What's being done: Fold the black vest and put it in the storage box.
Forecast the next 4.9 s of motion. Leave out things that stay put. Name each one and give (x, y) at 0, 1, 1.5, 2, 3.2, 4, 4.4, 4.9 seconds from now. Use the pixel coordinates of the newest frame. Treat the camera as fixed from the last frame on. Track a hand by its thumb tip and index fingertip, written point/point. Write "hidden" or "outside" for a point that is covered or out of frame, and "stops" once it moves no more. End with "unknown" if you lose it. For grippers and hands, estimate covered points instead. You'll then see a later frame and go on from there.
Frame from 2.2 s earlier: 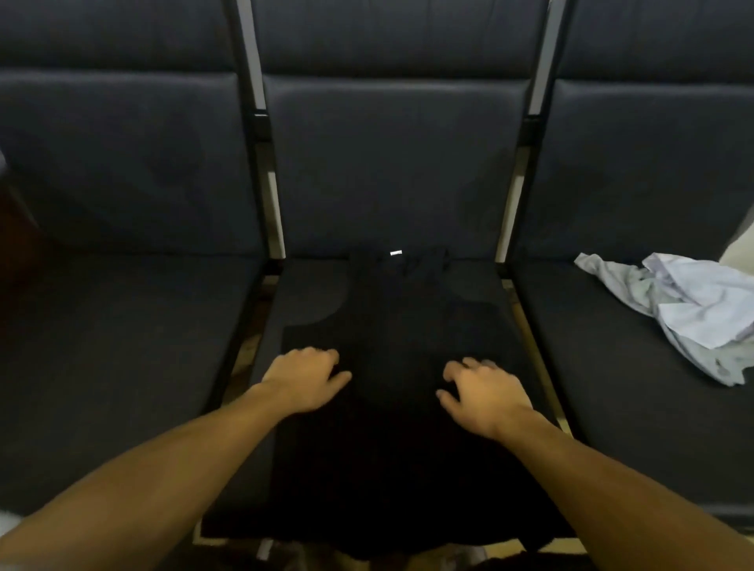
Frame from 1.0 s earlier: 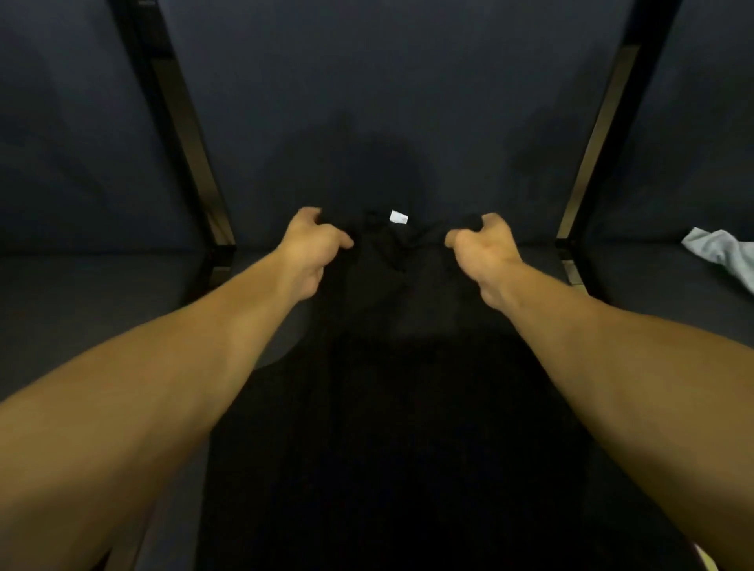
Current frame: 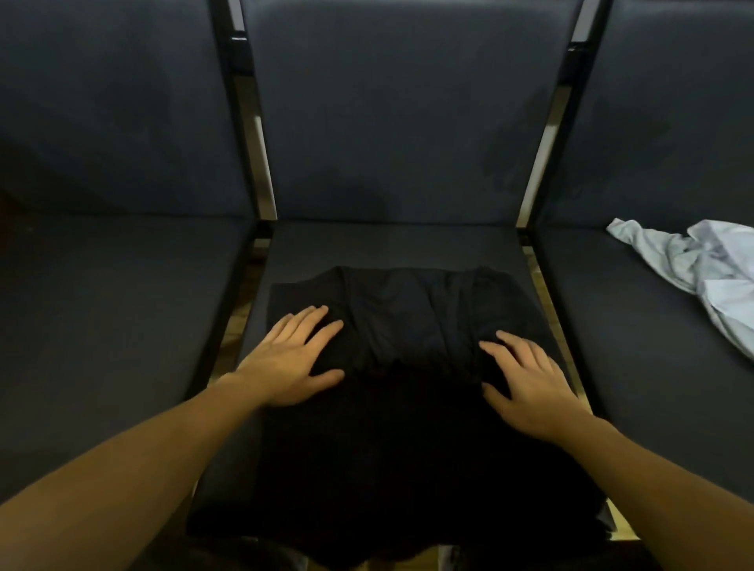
black vest: (412, 406) (396, 355) (401, 355) (406, 348) (408, 383) (411, 395) (408, 400) (438, 388)
left hand: (344, 371)/(340, 316) (358, 292)/(353, 289) (352, 315)/(345, 309) (383, 492)/(380, 405) (356, 501)/(362, 450) (290, 510)/(285, 513) (269, 510)/(288, 484) (360, 371)/(378, 351)
right hand: (482, 383)/(482, 340) (435, 321)/(438, 315) (445, 314)/(450, 314) (502, 412)/(553, 378) (500, 446)/(502, 446) (569, 492)/(560, 483) (517, 484)/(499, 455) (350, 512)/(347, 445)

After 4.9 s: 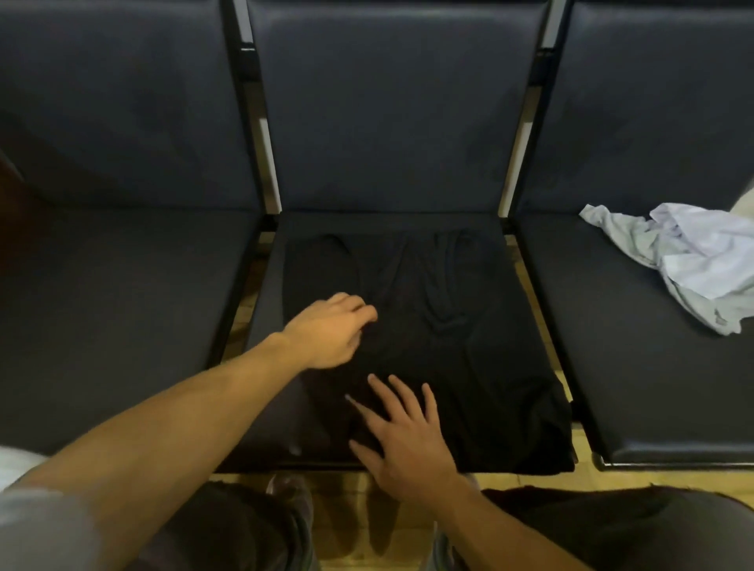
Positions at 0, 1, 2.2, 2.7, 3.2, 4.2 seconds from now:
black vest: (426, 344) (421, 336) (382, 355) (375, 347) (376, 346) (400, 328)
left hand: (359, 332)/(375, 316) (329, 344)/(327, 326) (276, 334)/(283, 324) (268, 309)/(267, 312) (275, 318)/(270, 316) (394, 382)/(406, 331)
right hand: (352, 445)/(349, 392) (467, 358)/(460, 359) (467, 328)/(471, 299) (468, 258)/(466, 267) (472, 267)/(477, 256) (436, 321)/(452, 283)

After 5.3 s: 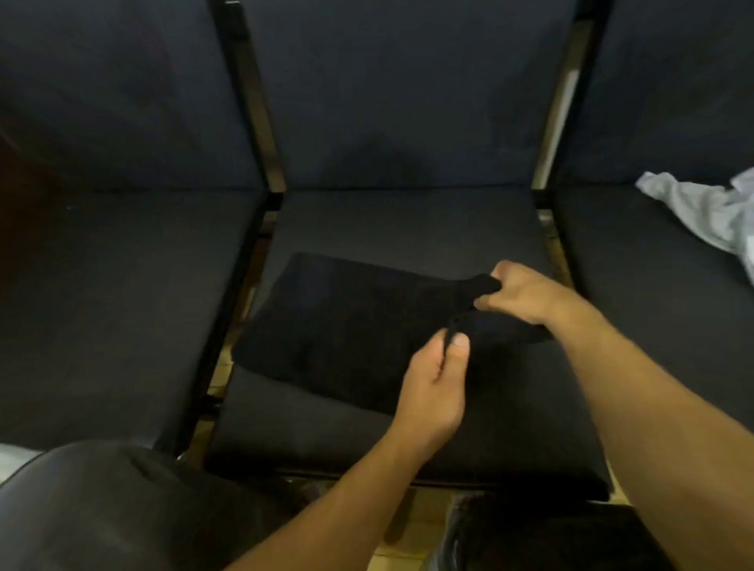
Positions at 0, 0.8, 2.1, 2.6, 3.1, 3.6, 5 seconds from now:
black vest: (383, 330) (318, 333) (375, 336) (287, 380) outside outside outside
left hand: (458, 331)/(471, 337) (263, 343)/(269, 340) (339, 329)/(330, 341) (206, 325)/(203, 272) outside outside outside
right hand: (475, 303)/(485, 291) (330, 297)/(335, 261) (376, 300)/(414, 279) (357, 304)/(337, 230) outside outside outside/(69, 563)

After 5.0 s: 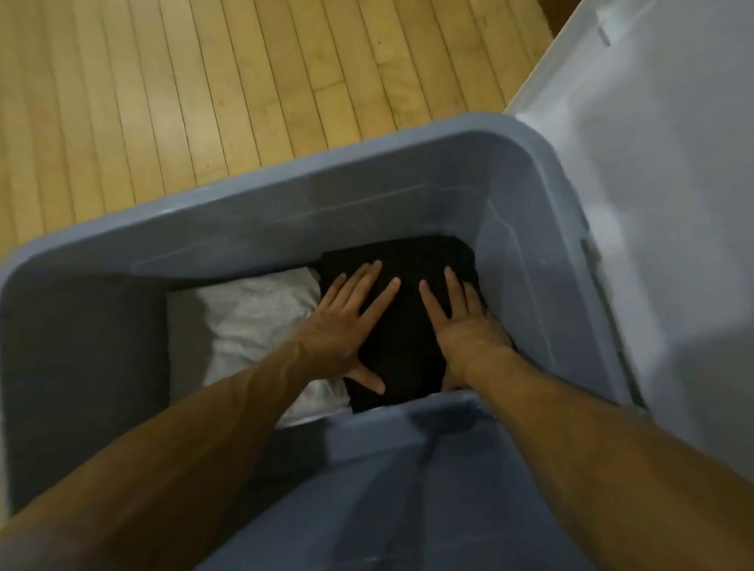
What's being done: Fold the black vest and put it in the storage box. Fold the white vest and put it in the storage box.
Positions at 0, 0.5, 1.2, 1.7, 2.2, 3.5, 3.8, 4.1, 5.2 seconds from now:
black vest: (403, 324) (476, 509) hidden hidden hidden hidden hidden hidden hidden
left hand: (388, 388)/(395, 276) outside unknown
right hand: (442, 389)/(425, 278) (681, 147)/(660, 53) unknown

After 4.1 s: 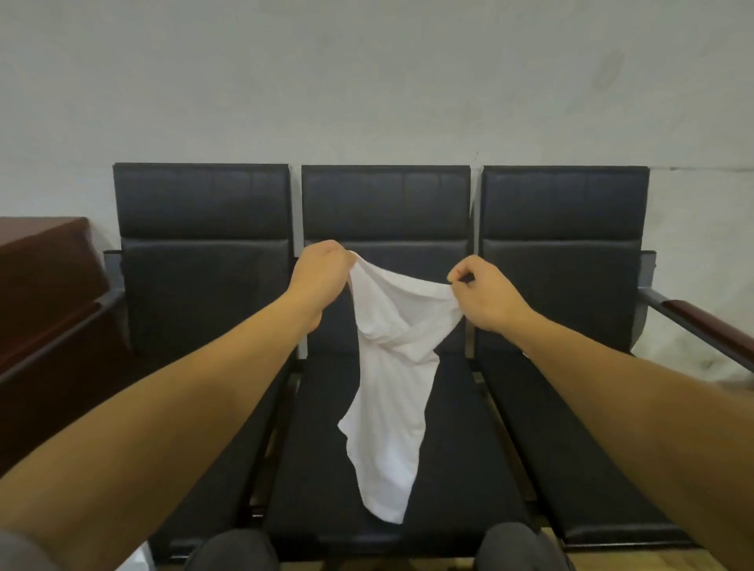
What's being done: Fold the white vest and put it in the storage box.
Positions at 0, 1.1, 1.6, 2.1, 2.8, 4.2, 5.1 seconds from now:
white vest: (395, 371) (384, 354) (378, 383) (394, 385) (390, 399) (394, 478) (391, 426)
left hand: (345, 260)/(354, 265) (323, 199)/(326, 215) (283, 200)/(287, 210) (303, 293)/(297, 307) (289, 346)/(296, 342) (365, 451)/(351, 428) (364, 364)/(349, 354)
right hand: (458, 280)/(449, 279) (448, 295)/(437, 299) (423, 330)/(419, 305) (454, 354)/(481, 357) (474, 346)/(479, 357) (431, 451)/(433, 435) (418, 378)/(426, 372)

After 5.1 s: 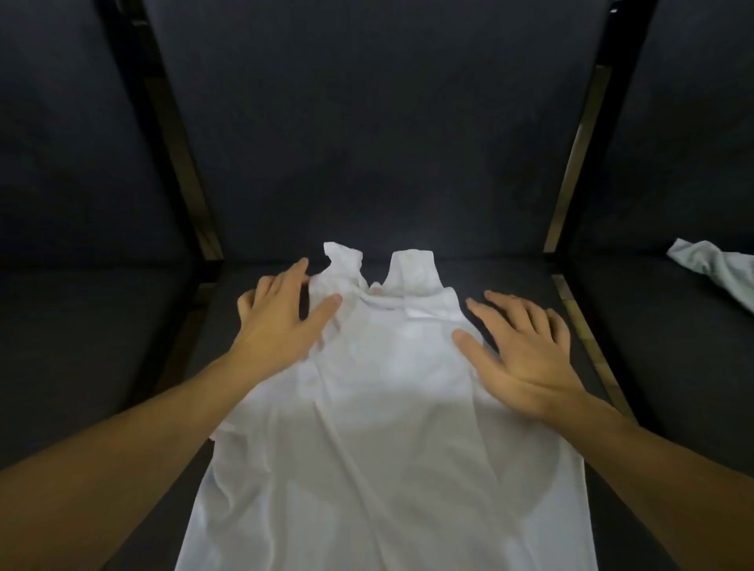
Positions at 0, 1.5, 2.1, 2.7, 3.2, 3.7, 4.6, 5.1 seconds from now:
white vest: (395, 430) (384, 494) (400, 477) (393, 503) (396, 486) (407, 491) (397, 513) (394, 539)
left hand: (336, 290)/(307, 261) (299, 404)/(289, 321) (381, 404)/(362, 409) (307, 447)/(297, 415) (303, 367)/(298, 334) (294, 371)/(265, 312) outside/(295, 468) outside
right hand: (459, 329)/(469, 301) (491, 423)/(501, 344) (456, 371)/(466, 374) (441, 444)/(444, 454) (480, 376)/(479, 340) (511, 372)/(523, 316) outside/(573, 517) outside

